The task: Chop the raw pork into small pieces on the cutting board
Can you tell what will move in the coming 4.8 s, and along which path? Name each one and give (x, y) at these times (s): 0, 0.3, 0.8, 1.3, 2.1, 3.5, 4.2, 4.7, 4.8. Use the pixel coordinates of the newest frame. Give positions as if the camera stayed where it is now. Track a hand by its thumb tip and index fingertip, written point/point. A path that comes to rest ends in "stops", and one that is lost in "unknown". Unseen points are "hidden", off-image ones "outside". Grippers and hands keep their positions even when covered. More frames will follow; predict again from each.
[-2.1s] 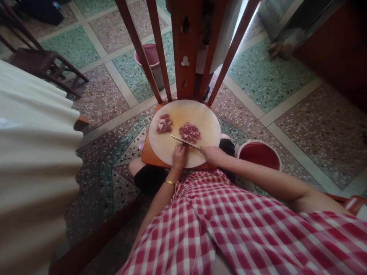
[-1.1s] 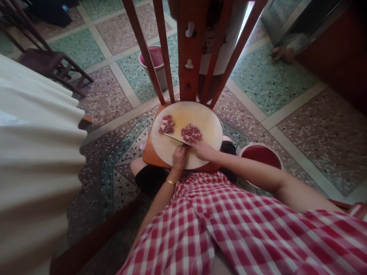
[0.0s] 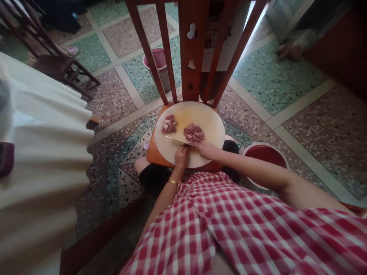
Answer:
kitchen knife: (181, 141) (187, 144) (187, 142) (174, 142) (178, 144) (206, 142) (202, 149) (200, 149) (198, 149)
raw pork chunk: hidden hidden hidden hidden hidden hidden (179, 145) (186, 150) (185, 150)
left hand: (189, 148)/(190, 148) (187, 149)/(189, 147) (187, 149)/(189, 147) (187, 150)/(188, 149) (186, 152)/(188, 151) (191, 134)/(196, 133) (179, 145)/(180, 143) (186, 153)/(188, 150) (187, 153)/(189, 149)
right hand: (196, 147)/(192, 144) (200, 149)/(199, 149) (198, 148)/(197, 146) (191, 149)/(188, 147) (191, 149)/(191, 148) (222, 141)/(220, 142) (214, 157)/(215, 158) (211, 157)/(212, 159) (210, 158)/(211, 159)

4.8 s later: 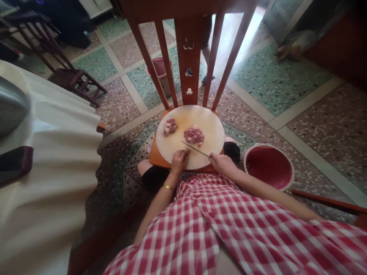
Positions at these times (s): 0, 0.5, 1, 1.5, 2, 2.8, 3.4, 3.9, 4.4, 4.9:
kitchen knife: (198, 150) (191, 151) (191, 145) (178, 148) (188, 151) (180, 149) (183, 150) (187, 146) (171, 147) (184, 151)
right hand: (210, 159)/(211, 160) (206, 161)/(203, 161) (205, 155)/(203, 153) (193, 155)/(190, 152) (204, 160)/(200, 155) (198, 155)/(193, 151) (198, 156)/(194, 153) (204, 152)/(200, 151) (188, 153)/(184, 151) (199, 157)/(198, 156)

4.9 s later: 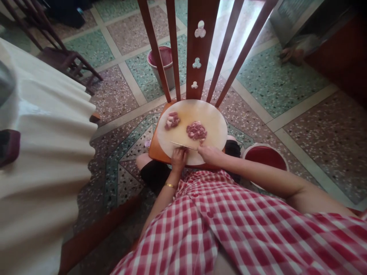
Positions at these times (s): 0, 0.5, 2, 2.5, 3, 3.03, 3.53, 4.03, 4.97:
kitchen knife: (186, 147) (185, 144) (183, 147) (186, 144) (173, 145) (176, 146) (179, 146) (194, 132) (199, 137)
left hand: (185, 151)/(186, 148) (184, 150)/(185, 148) (185, 153)/(186, 150) (185, 152)/(186, 150) (184, 153)/(186, 151) (184, 153)/(185, 151) (184, 153)/(184, 152) (186, 146)/(186, 144) (173, 130)/(175, 132)
right hand: (201, 153)/(199, 152) (200, 150)/(196, 147) (196, 155)/(195, 154) (203, 152)/(200, 149) (191, 151)/(187, 148) (193, 151)/(190, 149) (192, 152)/(192, 152) (207, 142)/(207, 141) (210, 146)/(209, 146)

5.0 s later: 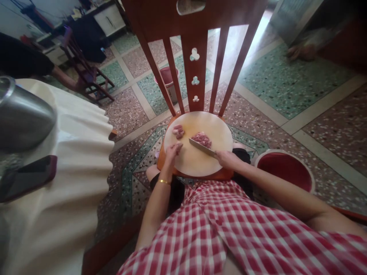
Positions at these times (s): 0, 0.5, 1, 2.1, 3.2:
kitchen knife: (204, 148) (198, 154) (186, 152) (197, 155) hidden
raw pork chunk: (180, 144) (195, 157) (194, 158) (194, 157) (195, 160)
left hand: (179, 143)/(181, 144) (198, 162)/(199, 157) stops
right hand: (215, 156)/(215, 156) (212, 164)/(210, 159) (203, 159)/(201, 159) (212, 161)/(206, 154) unknown

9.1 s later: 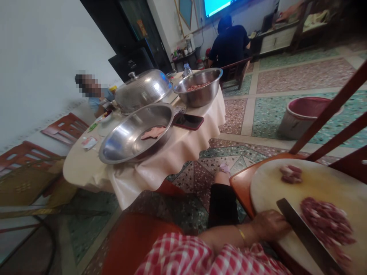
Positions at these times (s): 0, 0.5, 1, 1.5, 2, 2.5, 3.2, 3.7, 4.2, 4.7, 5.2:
kitchen knife: hidden (291, 218) (333, 247) (337, 221) (333, 235) (318, 228) (318, 225) (324, 229) (297, 206) (295, 201) (318, 223)
pile of chopped pork: (327, 223) (327, 223) (327, 223) (339, 213) (341, 218) stops
raw pork chunk: hidden hidden (300, 174) (294, 181) (305, 224) (300, 220) (304, 220) (304, 220) (299, 219) (300, 219) (305, 222)
left hand: (291, 233)/(288, 228) (288, 226)/(289, 226) (296, 183)/(303, 184) (296, 183)/(293, 182) (292, 227)/(302, 228) (301, 225)/(312, 229) (305, 229)/(314, 229) (305, 230)/(313, 231) (302, 227)/(309, 229) (304, 229)/(309, 230) (307, 230)/(312, 230)

